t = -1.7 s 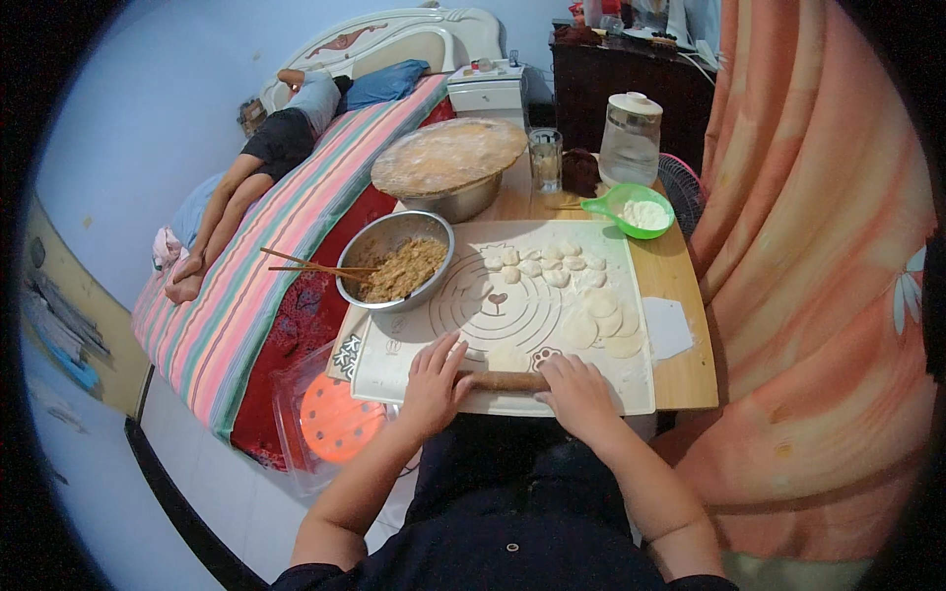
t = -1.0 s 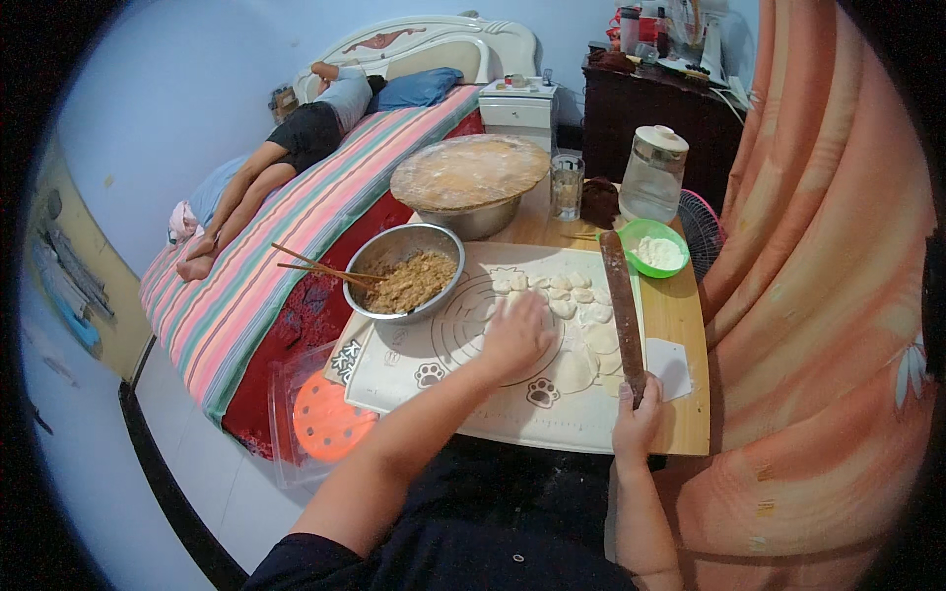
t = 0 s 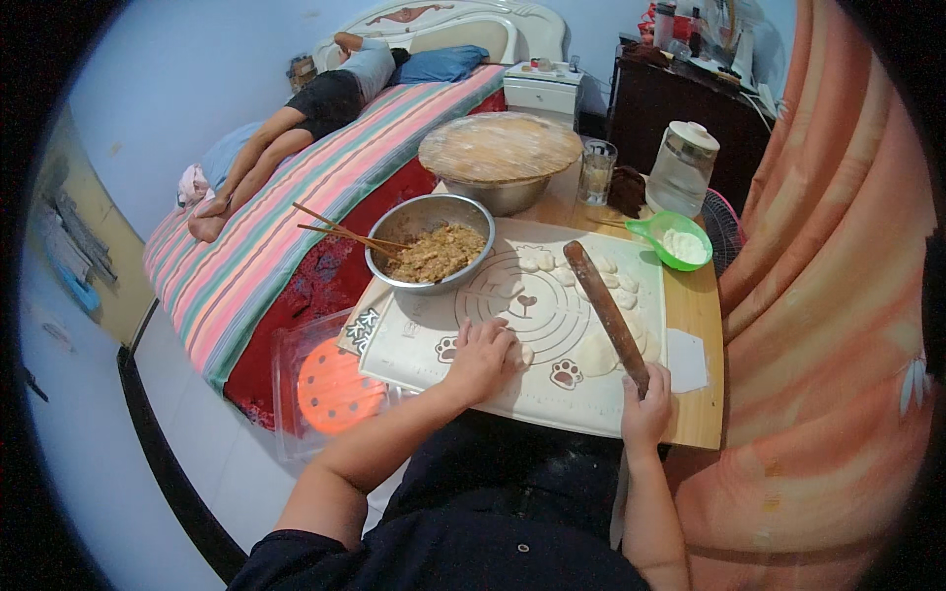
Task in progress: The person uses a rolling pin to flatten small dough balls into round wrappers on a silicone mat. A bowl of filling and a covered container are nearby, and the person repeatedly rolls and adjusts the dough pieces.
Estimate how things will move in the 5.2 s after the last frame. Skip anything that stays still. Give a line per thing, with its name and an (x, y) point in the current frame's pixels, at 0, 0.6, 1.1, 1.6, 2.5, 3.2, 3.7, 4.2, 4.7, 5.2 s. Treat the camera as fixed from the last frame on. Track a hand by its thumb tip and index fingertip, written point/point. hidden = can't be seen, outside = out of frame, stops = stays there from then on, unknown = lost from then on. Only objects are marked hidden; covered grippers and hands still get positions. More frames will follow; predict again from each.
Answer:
wooden rolling pin: (608, 316) (601, 320) (524, 345) (509, 348) (506, 377) (501, 391) (508, 392) (513, 405) (527, 383) (575, 336)
white dough piece: (523, 355) (519, 361) (516, 368) (516, 368) (516, 368) (508, 376) (508, 376) (510, 375) (580, 300) (580, 300)
left hand: (516, 361)/(513, 336) (524, 404)/(533, 364) (495, 360)/(497, 314) (479, 351)/(470, 313) (520, 368)/(526, 367) (464, 386)/(460, 352) (477, 400)/(479, 361) (509, 372)/(505, 357) (515, 317)/(519, 297) (520, 402)/(526, 354)
right hand: (625, 380)/(643, 365) (620, 381)/(640, 365) (567, 386)/(584, 363) (539, 354)/(559, 317) (551, 404)/(560, 380) (531, 421)/(559, 373) (550, 418)/(562, 382) (577, 405)/(571, 388) (592, 395)/(599, 376) (608, 382)/(628, 365)

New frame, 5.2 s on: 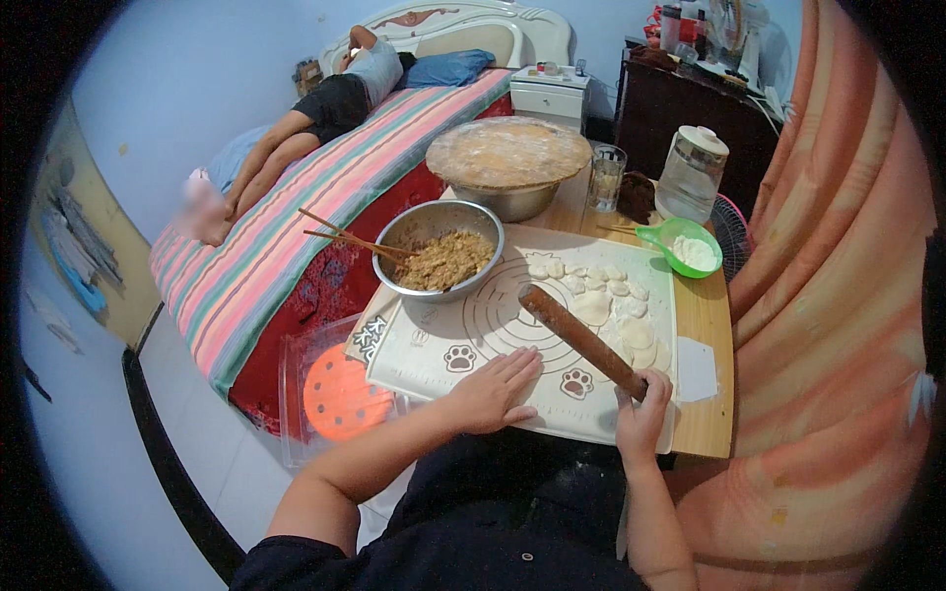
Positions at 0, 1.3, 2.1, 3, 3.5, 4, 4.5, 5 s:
wooden rolling pin: (587, 344) (514, 380) (510, 365) (516, 385) (502, 359) (507, 382) (534, 392) (537, 386)
white dough piece: hidden (518, 371) (518, 371) (519, 366) (513, 380) (514, 364) (538, 374) (633, 357)
left hand: (530, 410)/(538, 362) (476, 402)/(466, 355) (488, 347)/(486, 339) (503, 371)/(509, 360) (467, 339)/(466, 326) (501, 365)/(500, 341) (519, 373)/(515, 364) (542, 278)/(544, 267)
right hand: (619, 390)/(640, 373) (555, 418)/(575, 375) (546, 364)/(568, 329) (557, 415)/(563, 390) (535, 359)/(561, 323) (554, 408)/(560, 380) (583, 412)/(588, 386) (586, 409)/(592, 380)

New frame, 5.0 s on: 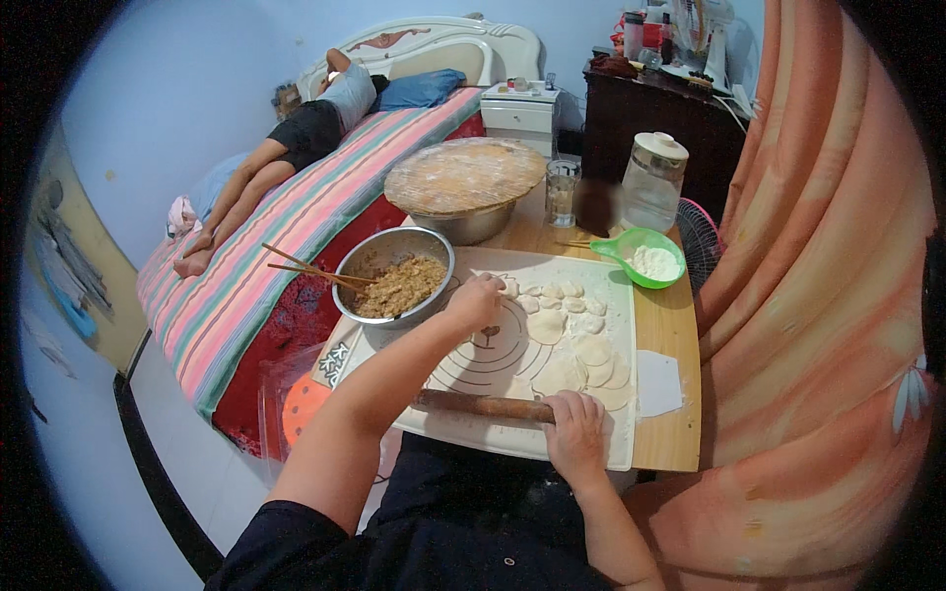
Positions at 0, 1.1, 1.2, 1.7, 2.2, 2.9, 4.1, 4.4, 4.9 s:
wooden rolling pin: (494, 406) (593, 331) (607, 329) (639, 330) (632, 331) (613, 328) (487, 383) (486, 402) (489, 407)
white dough piece: (545, 327) (545, 327) (545, 327) (548, 330) (597, 329) (589, 364) hidden hidden hidden
white dough piece: (504, 288) hidden hidden hidden hidden (523, 370) (480, 408) (480, 408) (494, 398)
left hand: (500, 299)/(502, 287) (575, 419)/(581, 371) (585, 407)/(594, 361) (548, 332)/(546, 315) (591, 328)/(601, 311) (522, 372)/(529, 358) (450, 376)/(446, 342) (444, 413)/(438, 367) (489, 400)/(503, 393)
right hand: (545, 427)/(547, 399) (605, 399)/(627, 388) (610, 397)/(631, 387) (617, 401)/(638, 390) (616, 398)/(635, 390) (611, 395)/(632, 385) (526, 384)/(552, 350) (526, 418)/(554, 376) (527, 425)/(528, 398)

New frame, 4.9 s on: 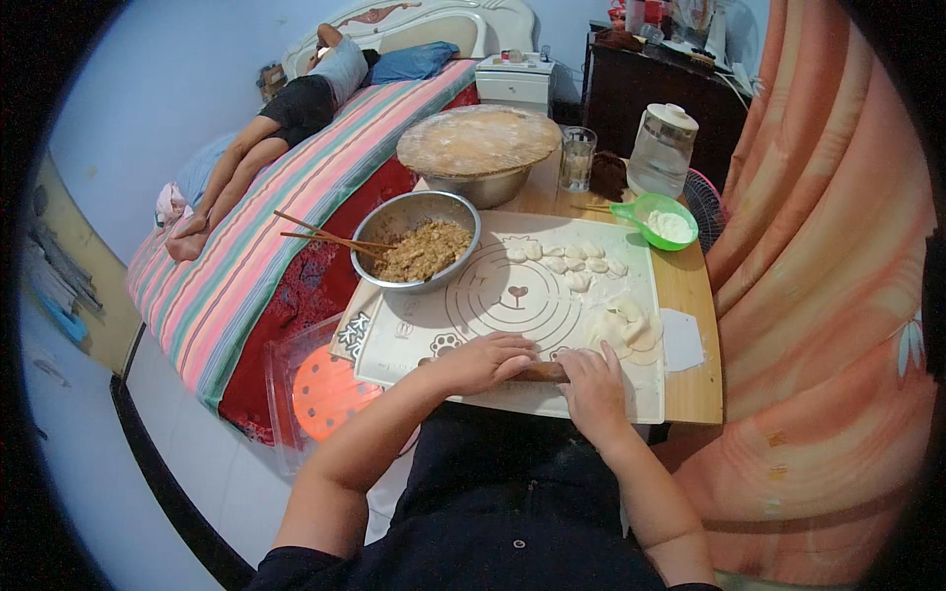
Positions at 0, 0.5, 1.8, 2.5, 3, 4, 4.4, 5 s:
wooden rolling pin: (520, 369) (503, 343) (516, 368) (516, 350) (532, 378) (549, 346) (550, 337) (515, 360)
white dough piece: (529, 359) (514, 364) (526, 353) (520, 371) (522, 355) (604, 307) stops
left hand: (523, 362)/(533, 355) (471, 316)/(465, 307) (518, 355)/(519, 355) (493, 333)/(492, 308) (511, 356)/(510, 343) (503, 386)/(521, 349) (499, 391)/(517, 358) (485, 376)/(479, 332)
right hand: (558, 386)/(560, 358) (537, 324)/(559, 289) (555, 387)/(560, 359) (557, 342)/(574, 313) (596, 381)/(586, 360) (607, 378)/(613, 352) (600, 376)/(608, 348) (545, 382)/(568, 337)

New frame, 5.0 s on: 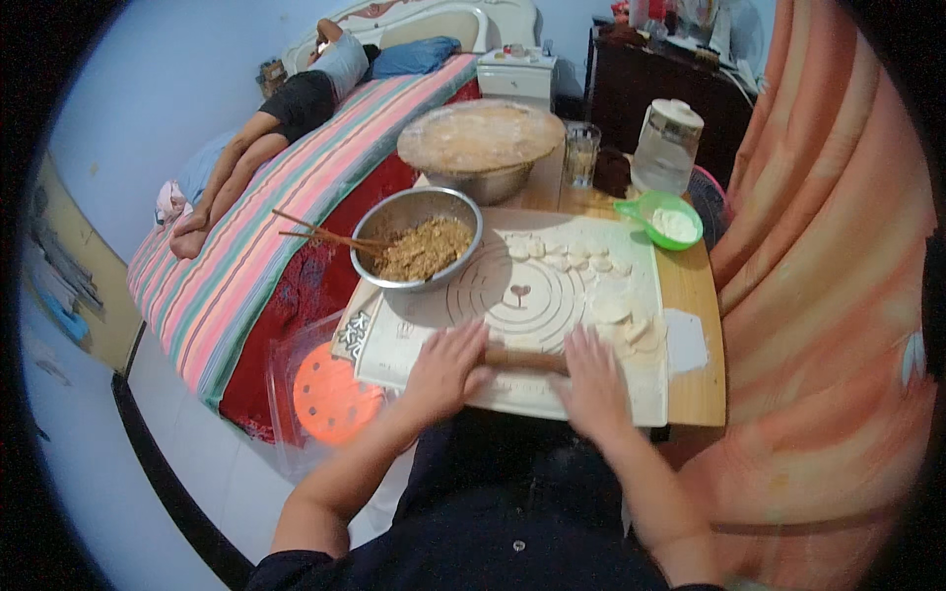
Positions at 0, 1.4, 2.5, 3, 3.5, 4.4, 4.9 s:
wooden rolling pin: (517, 359) (534, 371) (511, 350) (514, 350) (523, 346) (535, 375) (537, 364)
white dough piece: hidden (544, 353) (522, 367) (522, 367) (522, 367) (599, 305) (606, 292)
left hand: (487, 376)/(481, 331) (552, 348)/(569, 326) (488, 339)/(490, 320) (495, 337)/(496, 324) (503, 330)/(497, 296) (577, 312)/(572, 307) (532, 314)/(546, 296)
right hand: (548, 382)/(571, 336) (584, 392)/(582, 364) (550, 358)/(563, 323) (540, 354)/(555, 325) (555, 337)/(576, 301) (593, 388)/(593, 359) (603, 382)/(605, 355)

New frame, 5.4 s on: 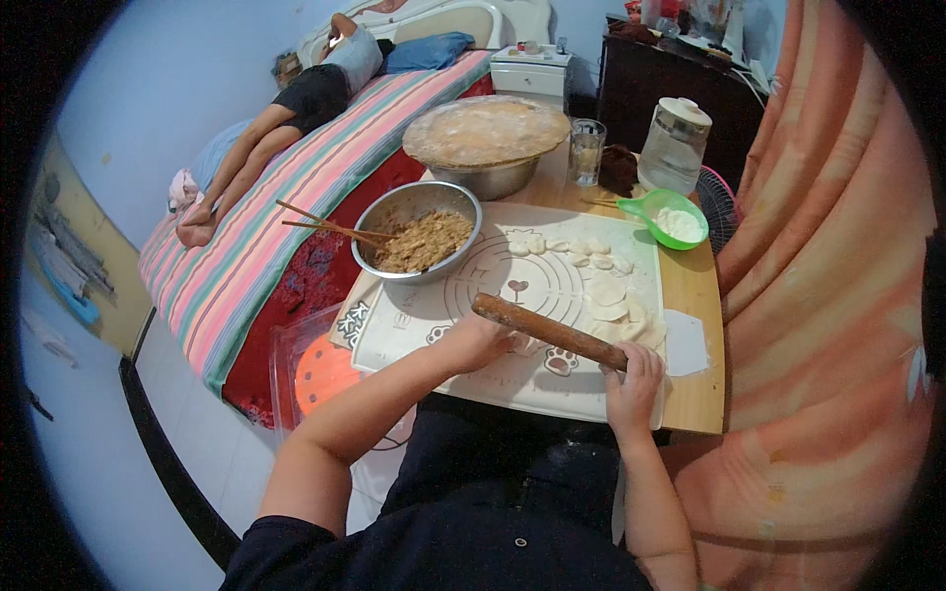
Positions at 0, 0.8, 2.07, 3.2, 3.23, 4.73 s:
wooden rolling pin: (554, 332) (559, 323) (501, 374) (512, 392) (512, 392) (494, 358)
white dough piece: (522, 344) hidden (511, 356) (513, 370) (512, 370) (503, 351)
left hand: (519, 346)/(529, 325) (524, 404)/(529, 356) (471, 392)/(456, 346) (516, 366)/(519, 358) (512, 365)/(515, 357) (474, 358)/(475, 334)
right hand: (606, 369)/(620, 344) (609, 367)/(621, 341) (545, 373)/(559, 330) (564, 406)/(558, 382) (562, 405)/(559, 380) (531, 376)/(545, 346)

